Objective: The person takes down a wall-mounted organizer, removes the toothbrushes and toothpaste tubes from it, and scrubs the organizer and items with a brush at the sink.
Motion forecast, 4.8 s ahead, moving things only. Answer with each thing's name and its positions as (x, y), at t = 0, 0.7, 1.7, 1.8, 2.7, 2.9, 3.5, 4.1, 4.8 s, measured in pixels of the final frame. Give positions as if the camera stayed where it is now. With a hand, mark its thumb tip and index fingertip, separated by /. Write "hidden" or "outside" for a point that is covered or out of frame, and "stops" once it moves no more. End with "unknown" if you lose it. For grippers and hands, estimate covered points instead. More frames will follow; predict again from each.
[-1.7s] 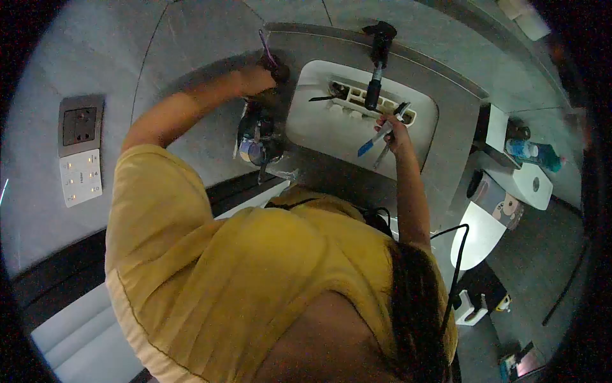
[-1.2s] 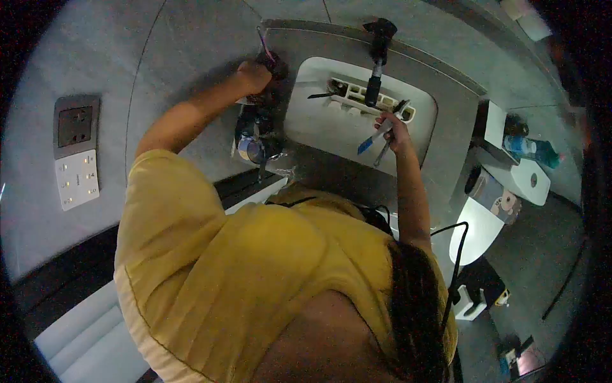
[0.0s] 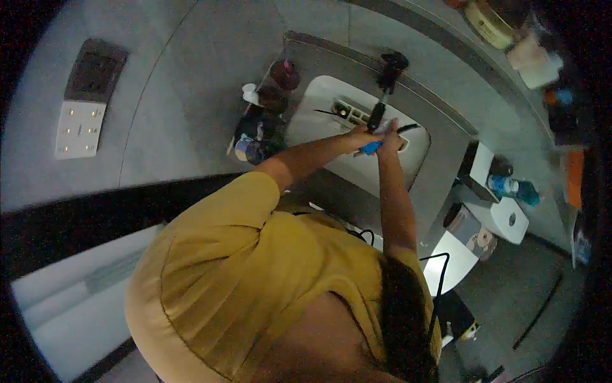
blue and white toothpaste tube: (376, 141) (350, 116) (285, 61) stops
grey brush with black bristles: (404, 129) (379, 138) (382, 146) (382, 146) (388, 156) (389, 158) (394, 152) (386, 136) (382, 128)
thin black tool: (327, 112) (327, 112) (327, 112) (327, 112) hidden hidden (365, 139) (396, 116) (390, 120)
left hand: (383, 140)/(382, 138) (349, 120)/(344, 107) (273, 52)/(266, 34) (274, 46)/(266, 25) (336, 111)/(338, 102) (336, 111)/(337, 103) (364, 141)/(361, 138) (375, 130)/(365, 129) (359, 123)/(358, 115)
right hand: (397, 119)/(386, 120) (386, 117)/(372, 118) (394, 129)/(384, 127) (394, 129)/(387, 128) (390, 137)/(384, 132) (390, 141)/(384, 134) (380, 143)/(380, 142) (381, 122)/(381, 123) (387, 108)/(377, 108)

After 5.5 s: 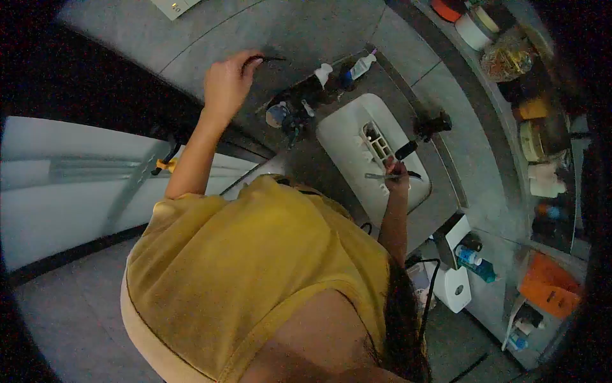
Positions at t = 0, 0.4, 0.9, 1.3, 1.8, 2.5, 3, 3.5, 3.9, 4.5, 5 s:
thin black tool: (267, 58) (269, 98) hidden hidden hidden hidden hidden hidden hidden hidden hidden
silver usmile toothpaste tube with white cap: hidden hidden hidden hidden hidden (387, 159) (381, 163) (383, 168) (396, 172) (394, 175) (399, 177)
small white tube: hidden hidden hidden hidden hidden hidden hidden hidden hidden (381, 114) (393, 177)
left hand: (263, 62)/(261, 55) (261, 105)/(260, 99) (278, 100)/(287, 92) (338, 117)/(346, 112) (373, 129)/(368, 118) (388, 143)/(390, 141) (387, 157)/(385, 154) (389, 139)/(391, 149) (381, 140)/(387, 134) (384, 118)/(378, 113) (402, 156)/(402, 158)
right hand: (403, 161)/(401, 165) (405, 162)/(400, 167) (404, 167)/(400, 165) (402, 160)/(401, 161) (398, 170)/(398, 165) (397, 168)/(394, 166) (386, 165)/(387, 169) (396, 163)/(388, 163) (394, 173)/(388, 168) (391, 174)/(388, 169) (401, 174)/(391, 167)

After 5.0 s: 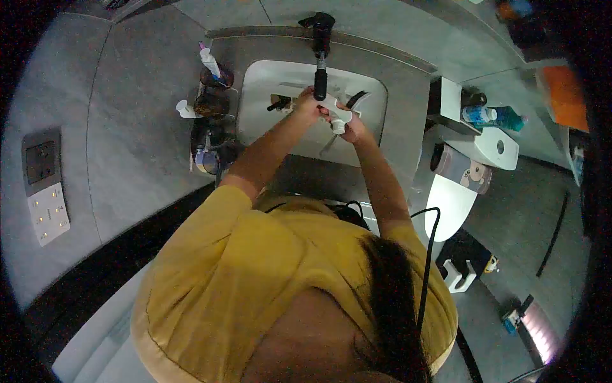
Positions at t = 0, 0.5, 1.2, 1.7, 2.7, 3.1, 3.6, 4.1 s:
grey brush with black bristles: (346, 117) (339, 117) (344, 108) (341, 107) (340, 108) (339, 109) (339, 108) (339, 90)
silver usmile toothpaste tube with white cap: (339, 107) (336, 103) (334, 106) (331, 104) (329, 103) (328, 101) (330, 102) (325, 107)
small white tube: (334, 113) (320, 119) (252, 107) (184, 130) (191, 125) stops
left hand: (322, 89)/(324, 90) (323, 102)/(320, 98) (251, 99)/(251, 95) (178, 130)/(176, 120) (194, 150)/(195, 148) (198, 146)/(197, 145) (189, 154)/(184, 140) (323, 114)/(309, 108)
right hand: (338, 104)/(325, 105) (321, 117)/(322, 112) (331, 102)/(323, 101) (330, 100)/(325, 93) (330, 97)/(323, 92) (326, 101)/(322, 91) (330, 94)/(324, 93) (327, 88)/(320, 92)

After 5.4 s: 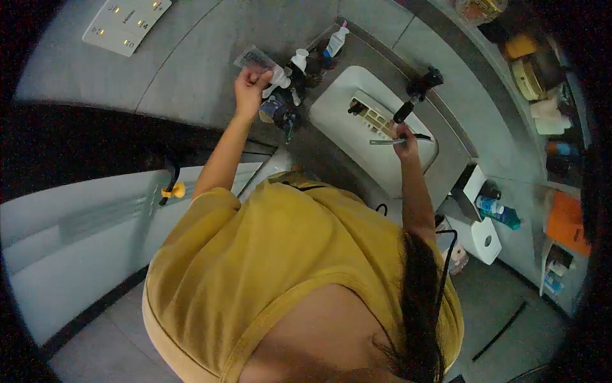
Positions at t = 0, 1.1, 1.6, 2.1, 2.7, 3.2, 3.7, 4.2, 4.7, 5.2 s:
grey brush with black bristles: (399, 141) (398, 152) (379, 152) (377, 145) (372, 141) stops
silver usmile toothpaste tube with white cap: (262, 66) (290, 66) (348, 79) (274, 48) (291, 82) (278, 83) (282, 87) (282, 69) (355, 91) (368, 129)
black razor: (356, 108) (356, 108) (356, 108) (356, 108) (356, 108) (356, 108) (364, 86) (364, 91) stops
left hand: (270, 74)/(259, 77) (255, 37)/(309, 47) (298, 28)/(394, 62) (274, 34)/(275, 24) (293, 81)/(289, 64) (275, 83)/(275, 69) (288, 90)/(281, 83) (266, 69)/(256, 68) (345, 98)/(331, 70) (371, 141)/(372, 117)
right hand: (406, 125)/(401, 121) (402, 135)/(397, 131) (381, 155)/(384, 146) (386, 148)/(386, 142) (388, 152)/(389, 148) (395, 150)/(400, 141) (398, 143)/(401, 128) (372, 135)/(372, 125) (397, 112)/(391, 99) (386, 130)/(389, 113)

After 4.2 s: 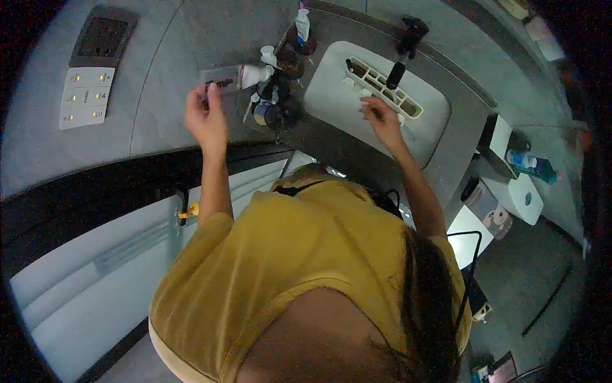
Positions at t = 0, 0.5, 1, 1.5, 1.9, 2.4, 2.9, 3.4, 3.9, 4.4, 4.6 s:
silver usmile toothpaste tube with white cap: (235, 78) (301, 72) (327, 106) (324, 94) (328, 104) (323, 103) (316, 119) (312, 119) (292, 126) (262, 85) (247, 89)
left hand: (219, 84)/(212, 86) (299, 84)/(273, 62) (345, 120)/(338, 94) (331, 106)/(325, 83) (342, 122)/(336, 92) (337, 112)/(332, 84) (318, 112)/(308, 95) (296, 115)/(301, 111) (295, 122)/(298, 114) (255, 79)/(257, 71) (251, 85)/(243, 78)
right hand: (364, 110)/(363, 99) (361, 79)/(352, 67) (352, 103)/(350, 84) (339, 87)/(343, 78) (347, 76)/(346, 76) (362, 68)/(341, 69) (316, 104)/(309, 81) (295, 118)/(310, 94) (297, 105)/(313, 89) (378, 114)/(379, 112) (386, 127)/(389, 126)

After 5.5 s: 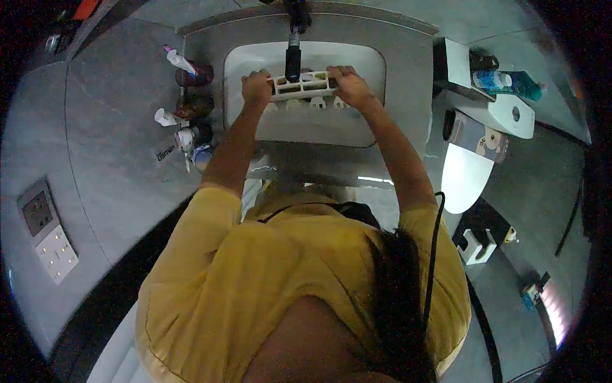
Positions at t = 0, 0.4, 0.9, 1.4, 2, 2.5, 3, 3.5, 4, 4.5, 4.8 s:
black razor: (263, 82) (270, 87) (250, 76) (305, 93) (300, 83) (305, 95) (247, 92) (155, 165) (184, 176) (123, 178) (139, 113)
left hand: (268, 82)/(266, 73) (271, 91)/(267, 80) (251, 73)/(247, 69) (304, 70)/(310, 71) (293, 71)/(304, 68) (307, 64)/(312, 67) (254, 84)/(247, 82) (151, 174)/(143, 166) (189, 180)/(183, 175) (129, 165)/(122, 163) (151, 109)/(147, 102)
right hand: (337, 91)/(329, 70) (337, 89)/(329, 67) (328, 85)/(326, 63) (301, 86)/(301, 84) (305, 66)/(301, 73) (301, 76)/(301, 79) (270, 97)/(269, 91) (194, 153)/(192, 138) (211, 161)/(205, 153) (181, 120)/(187, 104) (185, 112)/(185, 100)

